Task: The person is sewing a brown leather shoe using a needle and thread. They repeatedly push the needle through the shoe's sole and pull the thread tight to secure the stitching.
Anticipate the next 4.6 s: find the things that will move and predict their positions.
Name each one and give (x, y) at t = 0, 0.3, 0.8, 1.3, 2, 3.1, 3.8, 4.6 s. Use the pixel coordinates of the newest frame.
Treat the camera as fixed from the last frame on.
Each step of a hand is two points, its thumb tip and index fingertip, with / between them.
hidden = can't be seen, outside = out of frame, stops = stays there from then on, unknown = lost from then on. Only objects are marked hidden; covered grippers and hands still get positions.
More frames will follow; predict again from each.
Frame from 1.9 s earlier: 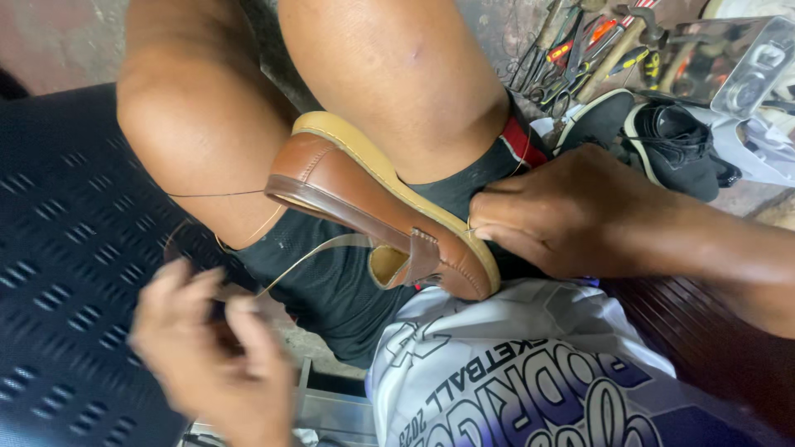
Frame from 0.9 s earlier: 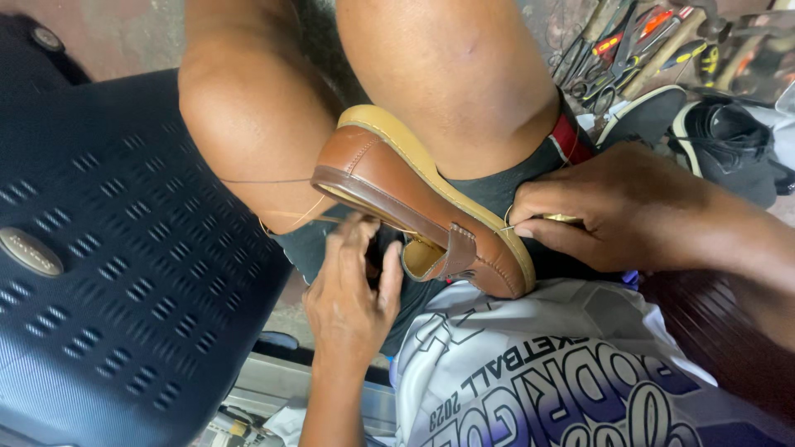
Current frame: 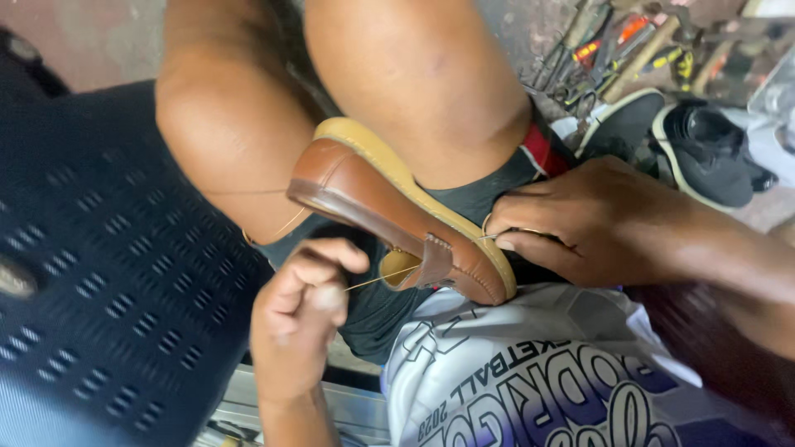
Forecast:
brown leather loafer: (400, 214) (394, 214) (391, 216) (389, 216) (390, 215) (388, 199) (384, 203) (394, 215)
stitching awl needle: (503, 233) (490, 236) (487, 236) (513, 220) (546, 200) (538, 256) (535, 252) (532, 248)
tan sewing thread: (379, 278) (393, 257) (506, 195) (510, 182) (507, 215) (514, 251) (494, 193) (494, 188)
left hand: (329, 283)/(332, 281) (362, 239)/(374, 260) (411, 253)/(404, 261) (406, 253)/(404, 252) (391, 257)/(388, 254) (456, 257)/(467, 195) (507, 291)/(471, 157) (354, 278)/(355, 259)
right hand: (513, 242)/(500, 236) (508, 237)/(504, 235) (501, 241)/(511, 232) (507, 261)/(510, 242) (589, 213)/(583, 183) (549, 270)/(551, 258) (696, 20)/(696, 16) (517, 290)/(491, 218)

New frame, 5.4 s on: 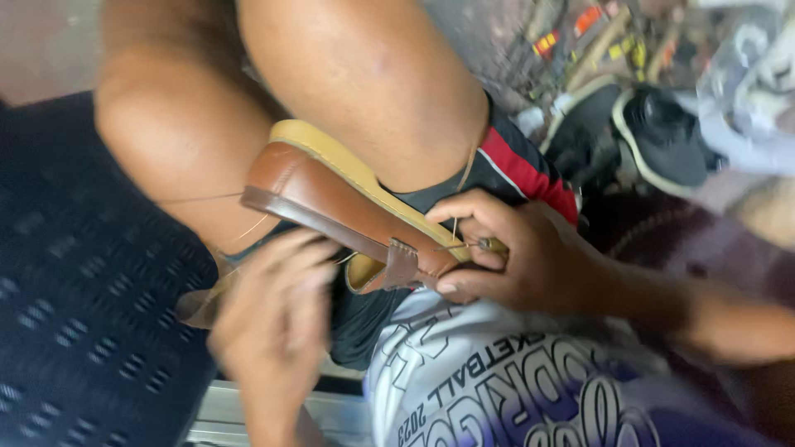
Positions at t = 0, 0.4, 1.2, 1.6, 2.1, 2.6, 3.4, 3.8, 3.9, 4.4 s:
brown leather loafer: (363, 211) (373, 215) (374, 209) (360, 211) (336, 200) (365, 209) (372, 211) (371, 209) (370, 208) (360, 210)
stitching awl needle: (484, 245) (506, 251) (527, 213) (473, 223) (415, 212) (435, 223) (464, 237) (459, 237) (461, 236) hidden
tan sewing thread: (338, 260) (481, 186) (487, 149) (452, 146) (441, 134) (474, 211) (492, 189) stops
left hand: (310, 272)/(314, 257) (385, 264)/(374, 265) (387, 262)/(374, 254) (387, 247)/(382, 244) (378, 244)/(371, 237) (380, 257)/(377, 247) (414, 255)/(417, 251) (416, 256)/(416, 252) (417, 255)/(416, 251) (417, 245)/(418, 242)
right hand: (445, 293)/(429, 213) (502, 286)/(463, 195) (497, 233)/(511, 237) (447, 236)/(468, 257) (372, 219)/(406, 240) (536, 177)/(539, 197) (511, 240)/(471, 224) (527, 276)/(466, 226) (526, 281)/(467, 225) (488, 267)/(483, 238)

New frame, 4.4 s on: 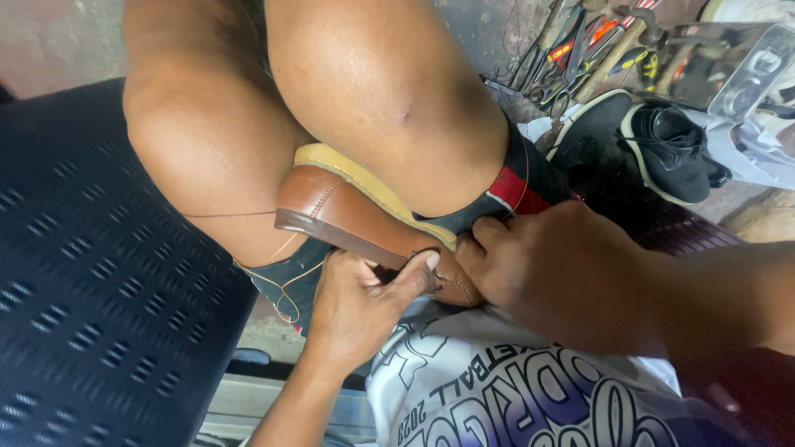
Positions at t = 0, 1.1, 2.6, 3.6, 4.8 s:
brown leather loafer: (373, 226) (379, 222) (389, 231) (387, 236) (375, 229)
tan sewing thread: (283, 292) (283, 292) (367, 294) (352, 302) (506, 192)
left hand: (431, 262)/(430, 259) (408, 274)/(400, 276) (313, 271)/(340, 266) (288, 312)/(304, 319) (397, 266)/(391, 270)
right hand: (499, 282)/(494, 252) (486, 255)/(488, 246) (495, 253)/(503, 248) (496, 259)/(488, 252) (499, 271)/(484, 248)

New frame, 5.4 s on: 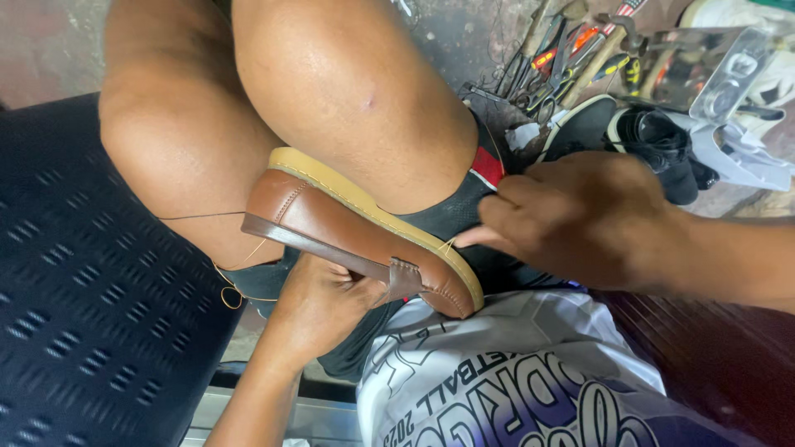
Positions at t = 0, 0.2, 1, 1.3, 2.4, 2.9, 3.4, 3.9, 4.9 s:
brown leather loafer: (361, 233) (360, 235) (351, 213) (353, 228) (367, 227) (354, 231) (346, 229) (356, 229) (367, 237)
stitching awl needle: (457, 240) (501, 217) (482, 252) (510, 269) (492, 264) (473, 265) (467, 252) stops
tan sewing thread: (450, 246) (474, 228) (443, 254) (485, 266) (462, 206) (354, 283) (309, 264) (481, 175) (281, 291)
left hand: (392, 273)/(390, 268) (374, 279)/(373, 268) (416, 265)/(414, 234) (439, 292)/(443, 210) (389, 301)/(388, 262) (331, 293)/(291, 326) (259, 287)/(265, 286) (370, 280)/(344, 289) (209, 290)/(195, 293)
right hand: (478, 247)/(521, 229) (509, 237)/(556, 210) (483, 281)/(473, 241) (526, 285)/(528, 272) (504, 255)/(474, 216) (433, 308)/(428, 233) (435, 306)/(428, 221) (454, 319)/(431, 231) (465, 285)/(464, 239)

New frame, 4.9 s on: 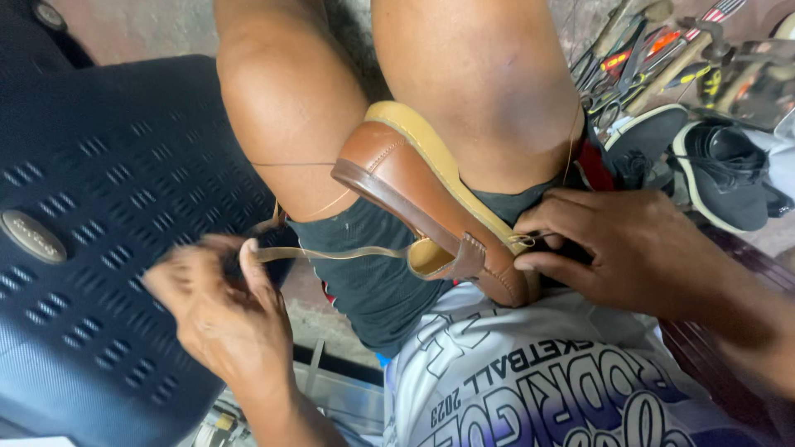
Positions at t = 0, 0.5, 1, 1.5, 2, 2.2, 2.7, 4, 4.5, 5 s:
brown leather loafer: (432, 209) (432, 210) (432, 207) (431, 205) (422, 205) (426, 203) (419, 197) (441, 205) (440, 205) (424, 195)
stitching awl needle: (529, 237) (532, 240) (537, 240) (530, 241) (550, 234) (589, 221) (555, 222) (663, 229) (523, 236) (502, 227)
tan sewing thread: (335, 253) (423, 274) (372, 238) (285, 245) (285, 260) (527, 238) (542, 164) (532, 199) (305, 251) (305, 251)
left hand: (270, 241)/(257, 242) (407, 243)/(417, 226) (246, 301)/(238, 260) (437, 257)/(431, 244) (419, 247)/(404, 253) (417, 250)/(414, 240) (429, 248)/(409, 252) (471, 252)/(464, 243) (467, 250)/(468, 246) (463, 243)/(460, 243)
right hand: (519, 270)/(521, 226) (536, 250)/(520, 225) (537, 253)/(523, 232) (537, 245)/(535, 235) (545, 247)/(554, 236) (558, 246)/(576, 237) (526, 240)/(537, 254) (613, 201)/(573, 183) (564, 248)/(531, 225) (559, 282)/(517, 222)

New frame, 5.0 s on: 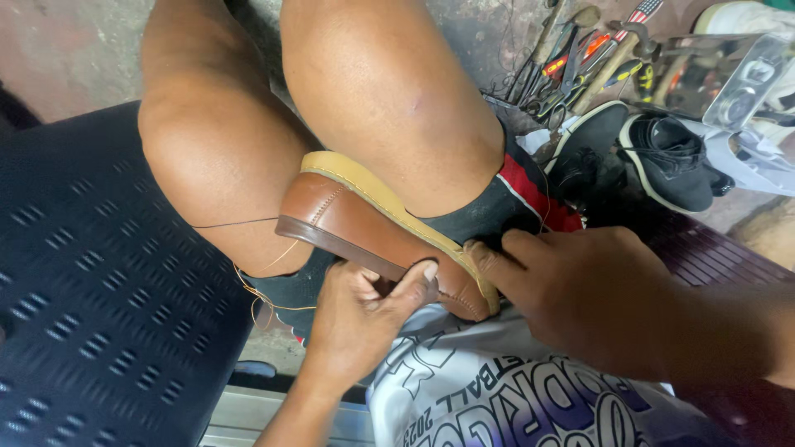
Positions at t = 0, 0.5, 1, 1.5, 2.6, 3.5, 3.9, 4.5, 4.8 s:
stitching awl needle: (467, 252) (465, 252) (464, 253) hidden (488, 251) (474, 253) (474, 253) (467, 254) (463, 254)
tan sewing thread: (267, 298) (267, 298) (267, 298) (267, 298) (335, 290) (328, 297) (371, 292) (284, 250) (286, 250)
left hand: (430, 274)/(427, 273) (430, 273)/(420, 272) (431, 276)/(424, 279) (432, 272)/(420, 283) (267, 309)/(262, 315) (268, 333)/(252, 303) (347, 307)/(339, 310) (397, 273)/(391, 280) (407, 275)/(404, 278)
right hand: (526, 301)/(480, 246) (518, 278)/(482, 252) (515, 258)/(475, 249) (463, 276)/(468, 252) (522, 286)/(512, 262) (518, 261)/(488, 240) (518, 261)/(502, 248) (502, 257)/(488, 251) (494, 261)/(479, 248)

